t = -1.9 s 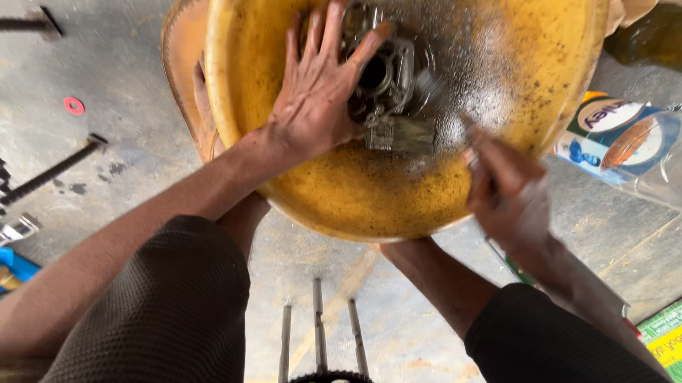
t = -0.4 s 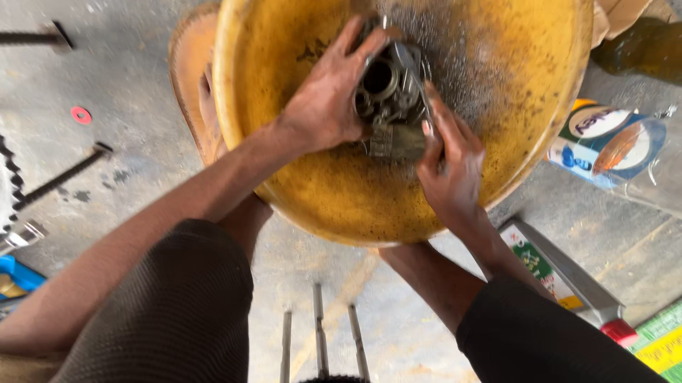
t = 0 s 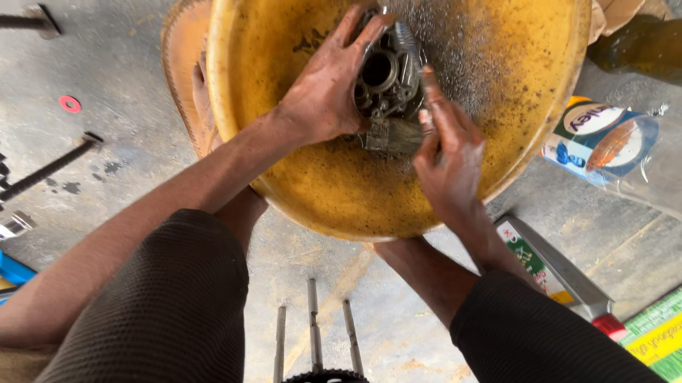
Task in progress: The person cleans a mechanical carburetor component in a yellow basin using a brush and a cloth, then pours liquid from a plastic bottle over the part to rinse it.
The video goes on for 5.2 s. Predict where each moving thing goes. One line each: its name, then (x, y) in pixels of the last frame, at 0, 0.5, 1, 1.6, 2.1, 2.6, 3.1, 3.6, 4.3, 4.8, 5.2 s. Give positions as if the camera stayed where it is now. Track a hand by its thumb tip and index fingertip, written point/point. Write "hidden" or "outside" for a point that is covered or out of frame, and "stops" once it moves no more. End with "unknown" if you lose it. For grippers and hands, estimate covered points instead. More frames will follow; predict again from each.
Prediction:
gray metal carburetor part: (386, 72) (387, 73) (386, 75) (388, 75) (390, 80) (389, 83) (389, 80) (392, 91) (401, 111) (393, 118) (388, 116)
dark toothbrush: (422, 70) (417, 69) (447, 95) (432, 82) (430, 103) (421, 93) (401, 111) (435, 104) (436, 114) (427, 130) (409, 146)
left hand: (363, 127)/(384, 19) (359, 125)/(378, 9) (353, 116)/(393, 9) (359, 125)/(392, 12) (373, 136)/(390, 12) (365, 130)/(392, 14) (370, 135)/(392, 17) (369, 148)/(392, 12) (374, 165)/(401, 33) (389, 168)/(391, 42) (365, 146)/(359, 33)
right hand: (436, 117)/(435, 83) (439, 115)/(434, 78) (461, 130)/(449, 87) (448, 121)/(442, 85) (454, 163)/(440, 105) (428, 158)/(424, 100) (419, 171)/(407, 118) (434, 177)/(434, 112) (445, 171)/(444, 115) (433, 179)/(428, 121) (438, 176)/(426, 120)

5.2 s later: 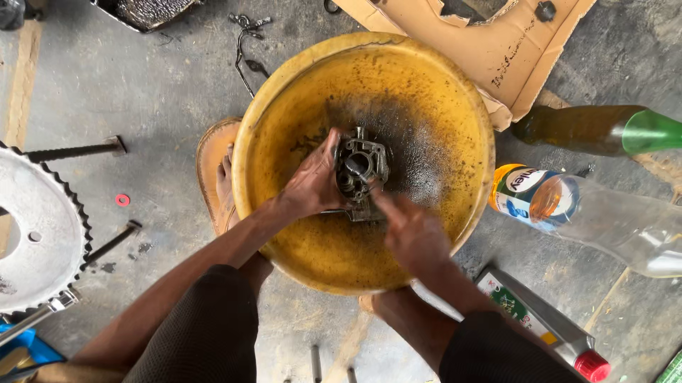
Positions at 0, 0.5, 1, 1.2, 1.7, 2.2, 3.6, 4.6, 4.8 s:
gray metal carburetor part: (360, 170) (360, 165) (365, 156) (362, 158) (362, 154) (364, 162) stops
dark toothbrush: (375, 189) (386, 172) (388, 178) (385, 200) (393, 158) (401, 160) (375, 184) (418, 167) (404, 158)
left hand: (346, 194)/(334, 118) (353, 205)/(333, 120) (345, 191)/(334, 116) (339, 188)/(335, 118) (350, 194)/(338, 113) (350, 198)/(349, 117) (339, 193)/(337, 142) (348, 168)/(341, 143) (350, 180)/(338, 141)
right hand: (400, 210)/(383, 170) (403, 214)/(385, 183) (409, 222)/(393, 183) (401, 221)/(387, 192) (427, 167)/(387, 161) (447, 162)/(407, 151) (400, 208)/(374, 180) (428, 187)/(418, 157) (425, 194)/(409, 160)

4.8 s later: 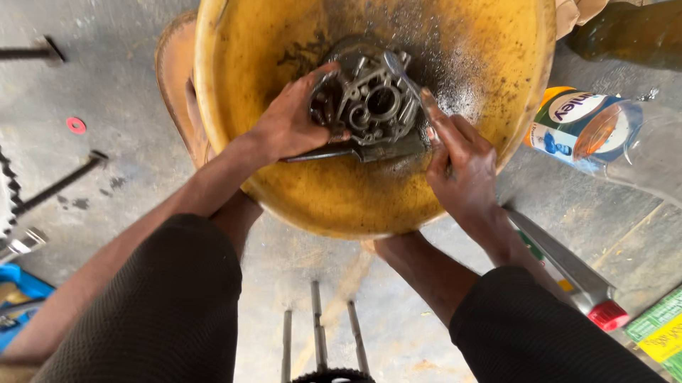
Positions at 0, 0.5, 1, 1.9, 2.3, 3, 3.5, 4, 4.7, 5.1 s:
gray metal carburetor part: (371, 101) (375, 97) (349, 93) (353, 90) (349, 71) (359, 94) (359, 85) (360, 83) (363, 95) (364, 93)
dark toothbrush: (422, 98) (473, 79) (464, 100) (380, 115) (400, 112) (411, 111) (398, 87) (423, 118) (402, 151) (415, 125)
left hand: (351, 129)/(333, 75) (382, 162)/(387, 56) (320, 141)/(348, 46) (343, 133)/(320, 37) (345, 133)/(301, 26) (356, 131)/(325, 33) (360, 119)/(318, 28) (370, 124)/(316, 24) (364, 141)/(349, 39) (347, 145)/(361, 45)
right hand: (447, 146)/(430, 101) (476, 121)/(478, 86) (475, 139)/(468, 94) (402, 146)/(394, 109) (422, 163)/(408, 121) (439, 150)/(423, 97) (415, 138)/(408, 96) (425, 149)/(422, 122) (393, 126)/(394, 117) (403, 101)/(401, 102)

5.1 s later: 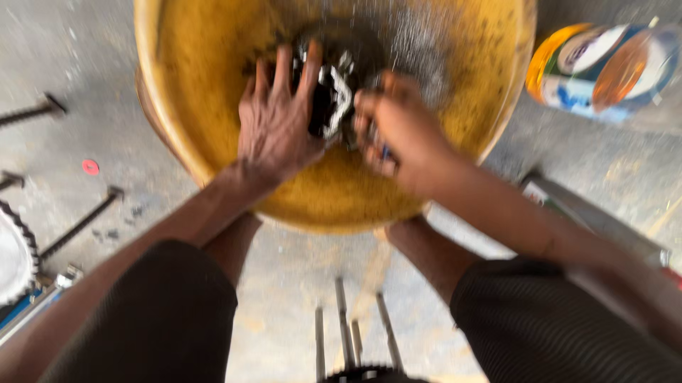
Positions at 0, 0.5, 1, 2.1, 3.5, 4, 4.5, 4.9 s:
gray metal carburetor part: (325, 90) (309, 70) (301, 101) (306, 143) (293, 73) (289, 61) (271, 84) (309, 95)
dark toothbrush: (373, 117) (424, 84) (454, 109) (409, 123) (369, 150) (370, 136) (406, 136) (397, 84)
left hand: (322, 146)/(308, 42) (320, 120)/(249, 24) (292, 199)/(230, 55) (277, 207)/(280, 80) (321, 135)/(250, 11) (228, 75)/(219, 26) (261, 91)/(225, 14) (321, 131)/(244, 44)
right hand: (352, 95)/(355, 96) (413, 123)/(421, 88) (490, 128)/(471, 114) (494, 145)/(448, 119) (388, 163)/(377, 152) (418, 155)/(387, 132) (416, 129)/(398, 103) (426, 127)/(409, 103)

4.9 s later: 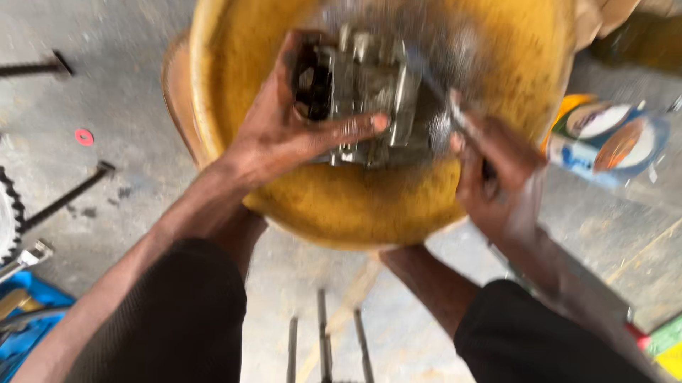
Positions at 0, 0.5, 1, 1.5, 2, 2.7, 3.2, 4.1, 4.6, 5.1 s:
gray metal carburetor part: (359, 96) (348, 60) (368, 35) (367, 44) (343, 28) (350, 39) (334, 67) (359, 91) (362, 90) (356, 95)
dark toothbrush: (448, 101) (418, 159) (402, 133) (431, 103) (426, 92) (396, 130) (478, 107) (437, 104) (421, 150) (424, 130)
left hand: (366, 133)/(302, 34) (316, 50)/outside (345, 25)/outside (313, 10)/(340, 3) (310, 21)/outside (312, 36)/(225, 1) (318, 28)/(259, 36) (392, 72)/(352, 59) (407, 58)/(360, 67) (400, 71)/(348, 77)
right hand: (467, 146)/(457, 120) (454, 165)/(441, 151) (443, 167)/(419, 123) (453, 152)/(446, 117) (446, 140)/(454, 116) (425, 160)/(415, 131) (504, 133)/(486, 97) (471, 149)/(443, 107) (455, 176)/(431, 146) (469, 151)/(438, 137)

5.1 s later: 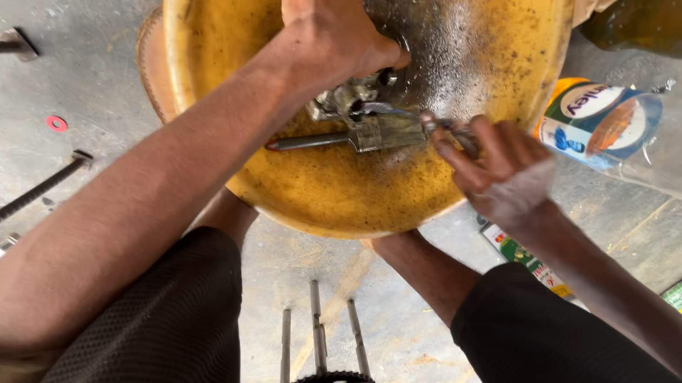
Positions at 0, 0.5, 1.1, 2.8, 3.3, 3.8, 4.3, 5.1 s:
gray metal carburetor part: (352, 80) (357, 82) (353, 74) (371, 92) (375, 62) (374, 60) (378, 56) (389, 54)
dark toothbrush: (421, 116) (426, 119) (418, 116) (430, 142) (462, 88) (491, 79) (473, 88) (489, 86)
left hand: (397, 54)/(343, 60) (404, 54)/(348, 47) (402, 45)/(352, 46) (374, 128)/(440, 16) (341, 76)/(398, 13) (335, 73)/(380, 17) (359, 74)/(401, 20) (355, 76)/(390, 22)
right hand: (466, 138)/(435, 123) (465, 136)/(440, 127) (444, 151)/(426, 131) (462, 155)/(437, 132) (495, 95)/(480, 96) (540, 124)/(502, 102) (518, 118)/(484, 76) (534, 128)/(497, 94)

